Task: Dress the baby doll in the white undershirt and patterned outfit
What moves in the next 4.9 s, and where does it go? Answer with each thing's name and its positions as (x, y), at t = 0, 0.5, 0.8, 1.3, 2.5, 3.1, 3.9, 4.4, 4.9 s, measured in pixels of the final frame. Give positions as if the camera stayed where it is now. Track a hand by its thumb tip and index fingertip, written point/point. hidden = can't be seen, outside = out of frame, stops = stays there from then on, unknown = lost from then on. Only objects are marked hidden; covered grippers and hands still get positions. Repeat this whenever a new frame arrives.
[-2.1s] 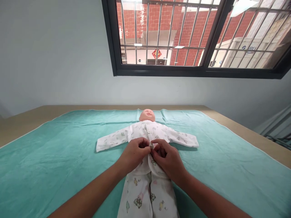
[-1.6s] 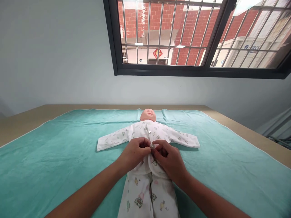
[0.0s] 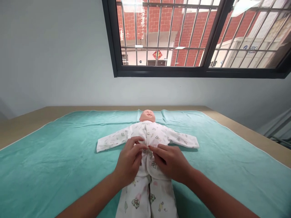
baby doll in patterned outfit: (147, 139) (148, 145) stops
left hand: (139, 151)/(148, 149) (117, 135)/(116, 133) (102, 138)/(98, 139) (99, 134)/(99, 130) (98, 139)/(100, 135) (99, 139)/(102, 135) (100, 139)/(103, 136) (100, 138)/(103, 133) (137, 167)/(142, 159)
right hand: (158, 154)/(149, 149) (191, 135)/(192, 136) (193, 136)/(194, 138) (194, 135)/(193, 128) (193, 138)/(194, 130) (160, 129)/(155, 125) (151, 126)/(146, 126) (165, 142)/(160, 136) (156, 170)/(151, 159)

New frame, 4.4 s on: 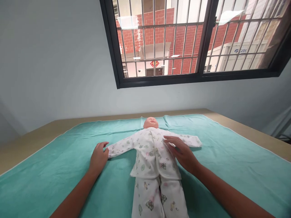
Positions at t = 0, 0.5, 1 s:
left hand: (108, 147)/(110, 143) (146, 172)/(150, 164) (138, 181)/(140, 179)
right hand: (170, 146)/(164, 142) (163, 174)/(158, 164) (164, 177)/(160, 170)

